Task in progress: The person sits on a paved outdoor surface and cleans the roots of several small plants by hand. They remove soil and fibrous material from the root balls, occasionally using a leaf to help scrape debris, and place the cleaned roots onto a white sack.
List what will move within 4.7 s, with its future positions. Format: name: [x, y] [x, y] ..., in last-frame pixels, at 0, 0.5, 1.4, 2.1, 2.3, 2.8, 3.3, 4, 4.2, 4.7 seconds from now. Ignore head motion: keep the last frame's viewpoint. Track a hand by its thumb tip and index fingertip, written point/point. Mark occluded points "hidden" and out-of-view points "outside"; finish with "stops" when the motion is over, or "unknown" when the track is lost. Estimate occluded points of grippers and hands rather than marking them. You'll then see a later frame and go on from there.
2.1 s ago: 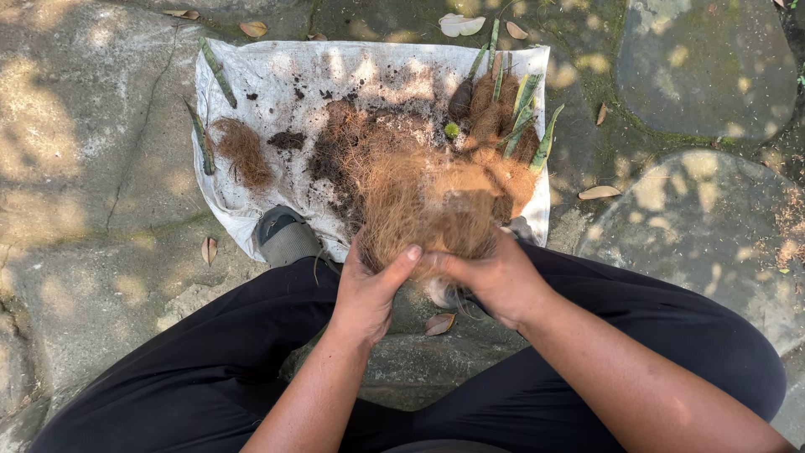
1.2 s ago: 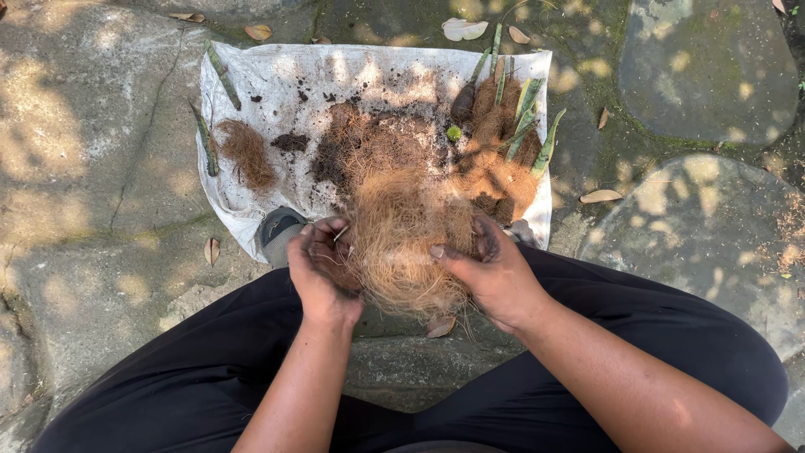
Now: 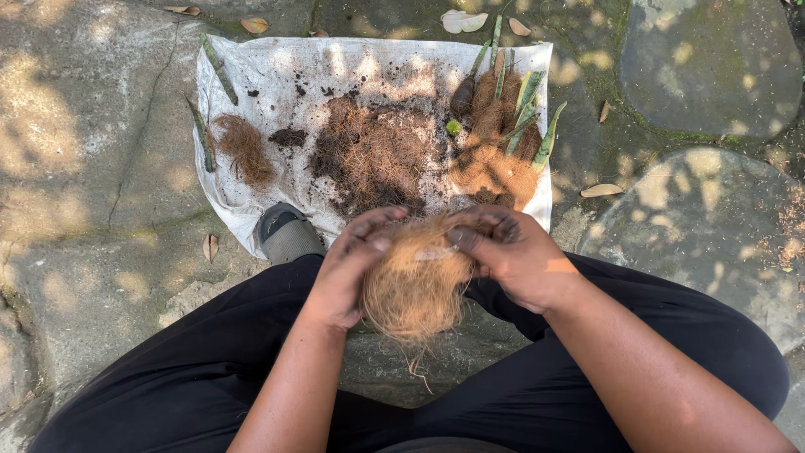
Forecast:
wad of tan coconut fiber: [415, 283] [387, 271] [404, 291] [403, 272] [407, 272] [403, 289] [402, 289] [416, 273] [410, 300] [411, 303]
left hand: [387, 244]/[400, 217] [347, 218]/[409, 204] [392, 233]/[434, 230] [388, 233]/[422, 221] [393, 239]/[427, 224] [396, 249]/[433, 228] [398, 248]/[435, 223] [395, 243]/[420, 211] [413, 247]/[435, 217] [403, 246]/[445, 219]
right hand: [457, 236]/[448, 227] [446, 256]/[445, 231] [408, 339]/[393, 271] [455, 275]/[448, 247] [437, 283]/[438, 269] [405, 310]/[406, 266] [397, 319]/[407, 254] [451, 276]/[455, 259] [427, 290]/[424, 235] [419, 296]/[419, 229]

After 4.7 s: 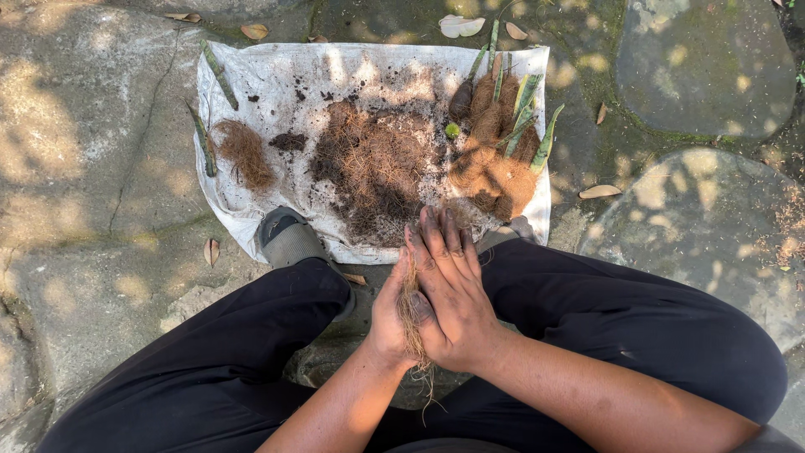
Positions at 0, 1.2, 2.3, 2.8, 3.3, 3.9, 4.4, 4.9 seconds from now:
wad of tan coconut fiber: [410, 306] [410, 313] [373, 258] [385, 238] [405, 197] [432, 176] [491, 254] [511, 297]
snake plant cutting with dark root ball: [469, 79] [469, 79] [469, 79] [479, 44] [461, 56] [469, 41] [611, 148] [610, 250]
left hand: [403, 250]/[444, 222] [400, 276]/[423, 219] [319, 228]/[373, 205] [351, 204]/[398, 190] [358, 173]/[416, 154] [381, 127]/[435, 120] [448, 202]/[517, 194] [474, 244]/[550, 229]
right hand: [418, 299]/[417, 232] [382, 367]/[414, 232] [507, 134]/[498, 139] [462, 74]/[489, 63] [439, 91]/[476, 67] [507, 74]/[482, 57] [615, 219]/[608, 152] [594, 305]/[633, 236]

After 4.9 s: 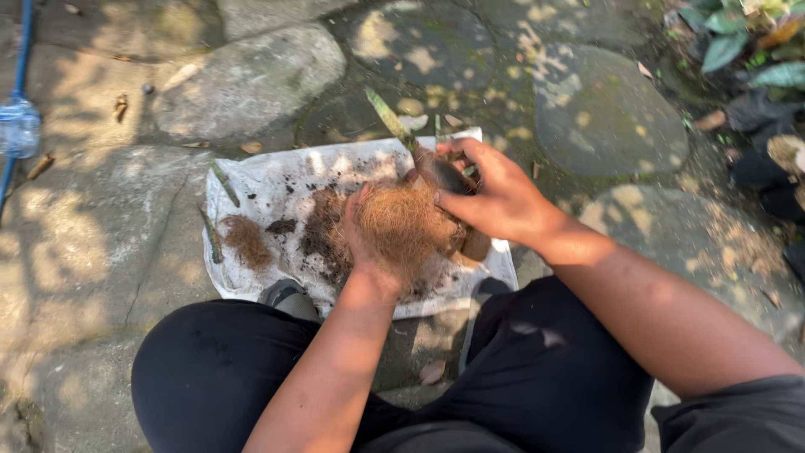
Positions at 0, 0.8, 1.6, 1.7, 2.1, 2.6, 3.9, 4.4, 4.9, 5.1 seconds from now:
wad of tan coconut fiber: [402, 226] [368, 221] [347, 212] [336, 211] [335, 210] [346, 192] [375, 169] [364, 188] [369, 191] [372, 189]
snake plant cutting with dark root ball: [416, 148] [406, 126] [345, 139] [333, 141] [301, 158] [305, 151] [356, 150] [356, 145] [363, 146] [366, 142]
left hand: [361, 186]/[413, 172] [325, 166]/[392, 153] [305, 158]/[366, 152] [292, 155]/[354, 148] [288, 163]/[350, 166] [282, 161]/[347, 162] [346, 184]/[373, 170] [335, 175]/[373, 162] [336, 175]/[368, 163] [348, 175]/[378, 165]
right hand: [439, 200]/[443, 148] [423, 184]/[428, 142] [375, 194]/[373, 148] [367, 202]/[365, 153] [376, 229]/[355, 183] [370, 216]/[371, 201] [350, 265]/[352, 184] [359, 224]/[372, 146] [375, 221]/[381, 155] [370, 222]/[382, 154]

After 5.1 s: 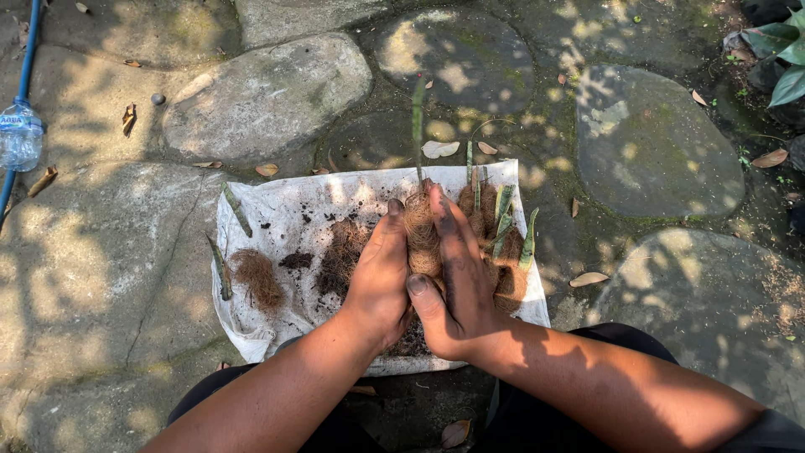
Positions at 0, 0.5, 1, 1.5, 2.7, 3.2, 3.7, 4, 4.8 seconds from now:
wad of tan coconut fiber: [423, 237] [419, 232] [445, 236] [441, 236] [447, 231] [448, 243] [447, 250] [445, 249] [437, 244]
snake plant cutting with dark root ball: [420, 181] [416, 183] [458, 196] [450, 199] [464, 194] [464, 216] [465, 223] [454, 210] [450, 196]
left hand: [394, 216]/[426, 203] [394, 236]/[419, 225] [414, 238]/[433, 234] [425, 251]/[435, 233] [425, 239]/[447, 229] [426, 235]/[449, 227] [413, 244]/[441, 232] [415, 243]/[442, 236] [415, 236]/[421, 221]
right hand: [420, 278]/[446, 204] [425, 276]/[446, 204] [423, 248]/[447, 187] [417, 251]/[430, 210] [418, 248]/[426, 216] [409, 256]/[422, 228] [408, 258]/[424, 233] [407, 255]/[419, 241] [408, 242]/[428, 211]

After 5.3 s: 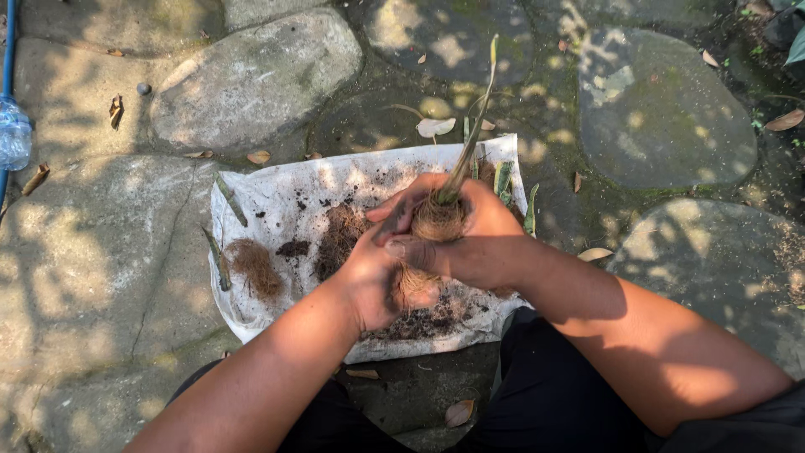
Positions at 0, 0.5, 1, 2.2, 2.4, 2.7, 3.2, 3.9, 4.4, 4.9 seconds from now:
wad of tan coconut fiber: [434, 230] [435, 242] [440, 244] [435, 244] [439, 219] [443, 232] [444, 218] [445, 240] [448, 224] [447, 202]
snake plant cutting with dark root ball: [449, 191] [451, 211] [467, 216] [445, 193] [461, 180] [459, 201] [477, 178] [458, 194] [462, 187] [474, 166]
left hand: [424, 227]/[439, 206] [408, 218]/[446, 225] [407, 251]/[417, 224] [435, 238]/[462, 225] [401, 236]/[422, 219] [416, 238]/[436, 221] [400, 207]/[431, 202] [429, 222]/[459, 236] [409, 215]/[436, 217] [399, 214]/[433, 212]
right hand: [396, 240]/[404, 219] [399, 260]/[406, 240] [403, 263]/[403, 229] [420, 274]/[414, 227] [399, 238]/[409, 209] [407, 254]/[410, 220] [399, 225]/[410, 206] [422, 258]/[420, 226] [408, 240]/[412, 216] [406, 216]/[421, 205]

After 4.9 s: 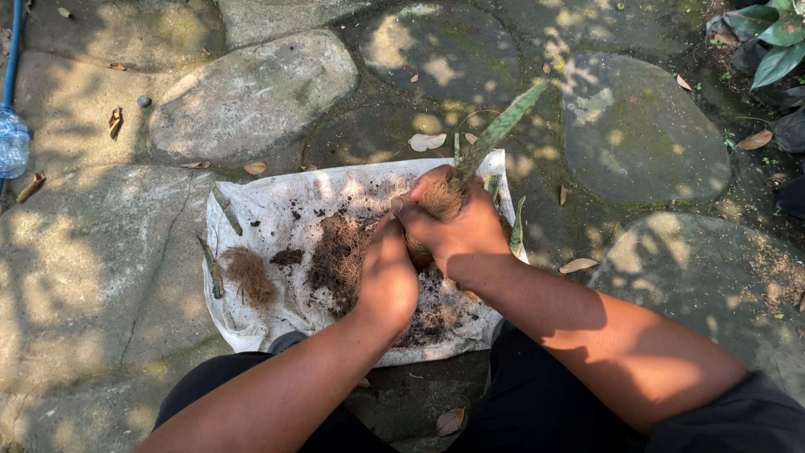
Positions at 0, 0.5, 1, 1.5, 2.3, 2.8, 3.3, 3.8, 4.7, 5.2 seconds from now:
wad of tan coconut fiber: [436, 208] [424, 224] [423, 233] [427, 220] [421, 216] [425, 214] [432, 221] [424, 222] [415, 228] [420, 230]
snake plant cutting with dark root ball: [462, 174] [429, 190] [426, 187] [435, 179] [429, 174] [438, 171] [448, 186] [441, 183] [423, 190] [422, 188]
left hand: [391, 220]/[423, 218] [396, 233]/[424, 226] [416, 234]/[437, 227] [417, 230]/[433, 233] [403, 212]/[428, 232] [398, 220]/[421, 222] [396, 238]/[421, 231] [397, 236]/[419, 230] [415, 241]/[436, 238] [415, 236]/[437, 243]
right hand: [398, 220]/[412, 210] [388, 238]/[397, 214] [396, 251]/[401, 215] [397, 239]/[404, 217] [390, 233]/[398, 216] [390, 229]/[396, 213] [390, 239]/[401, 215] [390, 233]/[401, 215] [384, 242]/[395, 218] [395, 249]/[397, 218]

